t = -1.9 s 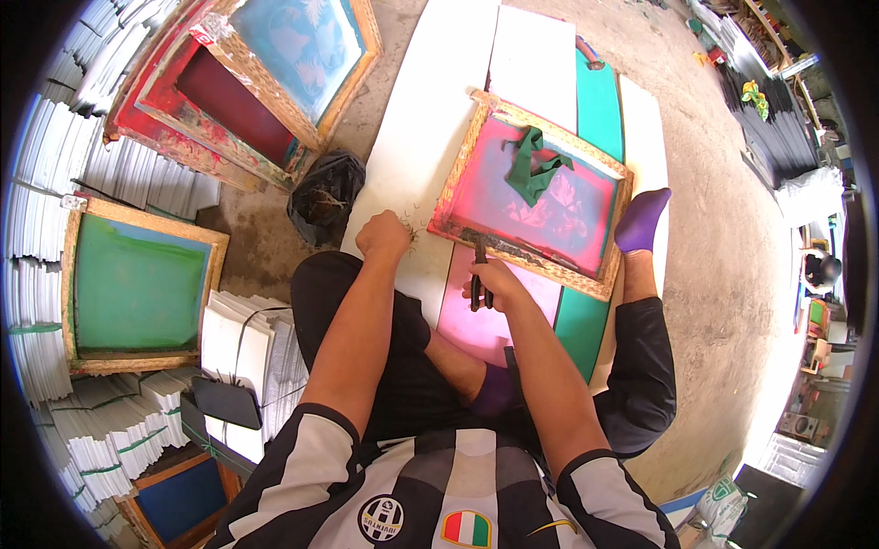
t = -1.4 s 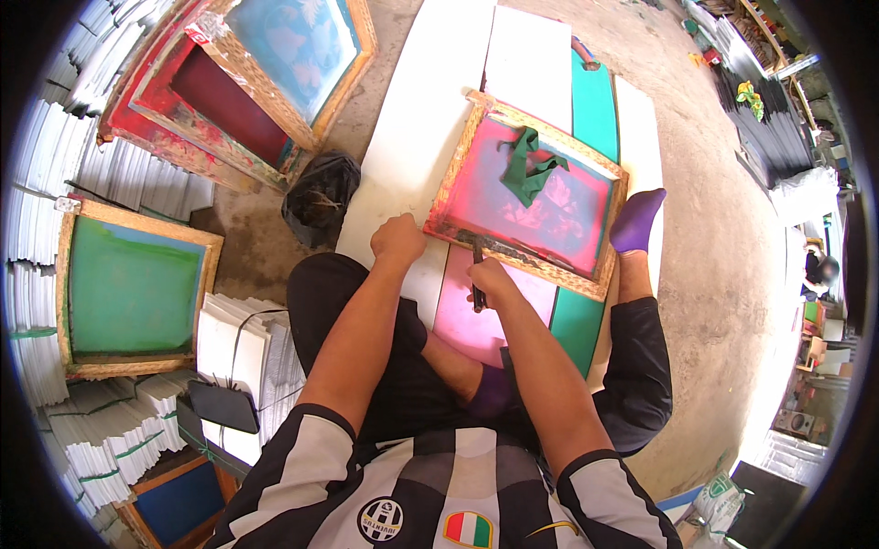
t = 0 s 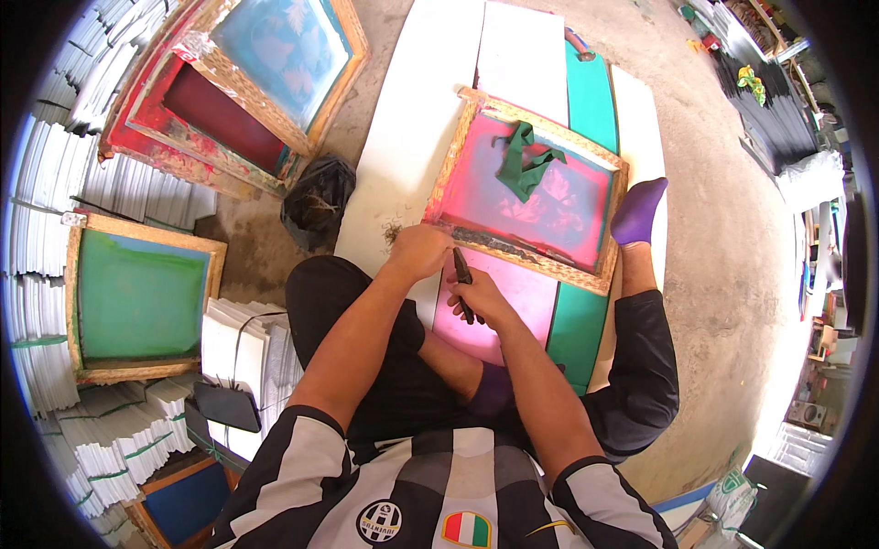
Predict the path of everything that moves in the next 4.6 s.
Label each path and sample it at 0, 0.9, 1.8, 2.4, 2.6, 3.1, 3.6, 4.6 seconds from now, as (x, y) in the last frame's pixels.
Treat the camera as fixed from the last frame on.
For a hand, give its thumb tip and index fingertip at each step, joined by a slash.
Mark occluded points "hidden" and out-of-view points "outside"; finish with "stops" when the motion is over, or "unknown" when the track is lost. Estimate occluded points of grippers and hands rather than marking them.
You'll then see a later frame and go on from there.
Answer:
black-handled pliers: (464, 280) (486, 271) (479, 261) (467, 274) (461, 276) (426, 276) (471, 274) (468, 263)
left hand: (448, 249)/(449, 247) (406, 238)/(396, 232) (402, 239)/(389, 235) (442, 249)/(446, 236) (445, 256)/(453, 246) (405, 248)/(398, 244) (401, 254)/(387, 236) (415, 252)/(415, 234)
right hand: (453, 288)/(451, 283) (475, 261)/(476, 264) (474, 261)/(473, 272) (461, 277)/(465, 277) (455, 280)/(457, 281) (416, 280)/(415, 273) (459, 271)/(459, 277) (462, 267)/(463, 275)

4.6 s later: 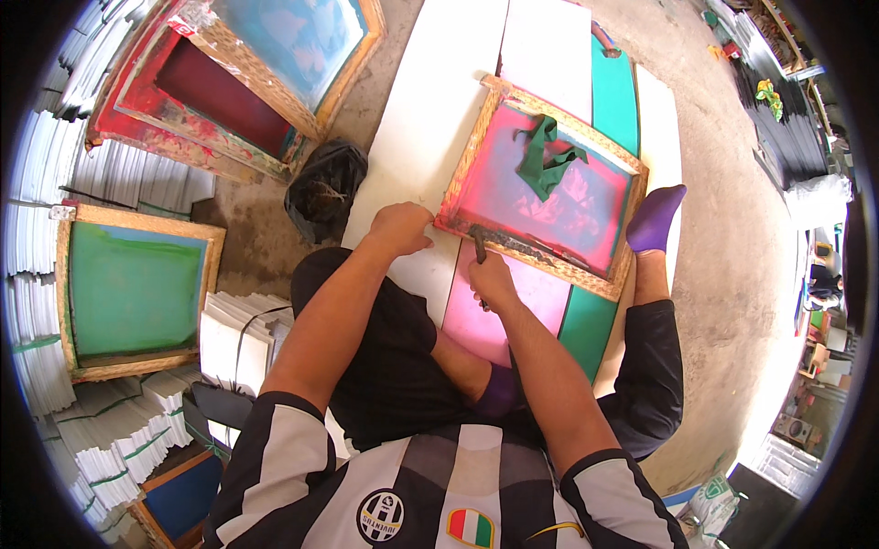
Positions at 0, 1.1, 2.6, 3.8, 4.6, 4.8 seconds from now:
black-handled pliers: (481, 259) (472, 269) (465, 269) (472, 256) (461, 269) (464, 271)
left hand: (426, 246)/(426, 226) (426, 234)/(420, 232) (399, 234)/(395, 228) (451, 230)/(453, 224) (448, 234)/(449, 230) (449, 236)/(450, 232)
right hand: (474, 264)/(475, 271) (459, 268)/(455, 270) (454, 261)/(454, 267) (465, 254)/(472, 262) (451, 264)/(450, 271) (455, 262)/(452, 271)

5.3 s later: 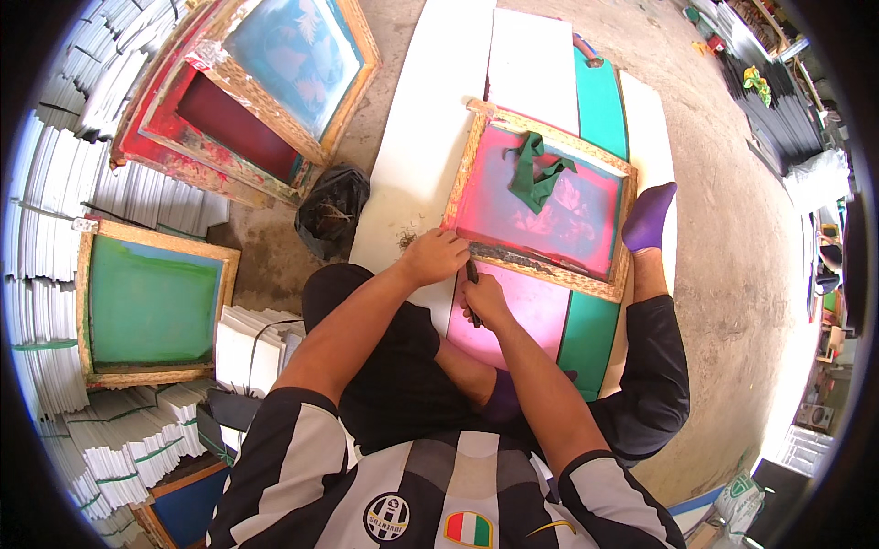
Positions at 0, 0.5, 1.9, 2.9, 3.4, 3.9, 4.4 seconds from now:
left hand: (455, 260)/(460, 251) (456, 253)/(455, 249) (434, 253)/(425, 247) (436, 249)/(428, 246) (443, 262)/(441, 260) (403, 250)/(404, 247) (416, 258)/(411, 246)
right hand: (467, 286)/(465, 293) (460, 296)/(456, 296) (474, 279)/(479, 278) (483, 278)/(492, 278) (461, 292)/(466, 290) (480, 278)/(482, 280) (478, 276)/(480, 280)

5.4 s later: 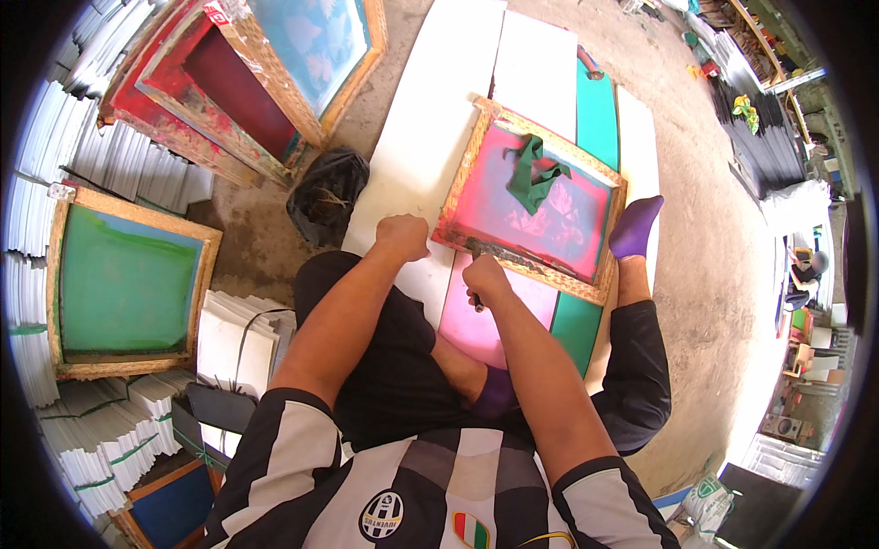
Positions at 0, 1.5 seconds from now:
black-handled pliers: (477, 272) (461, 284)
left hand: (427, 256)/(413, 240) (447, 259)/(442, 256)
right hand: (473, 275)/(469, 281) (456, 291)/(458, 284)

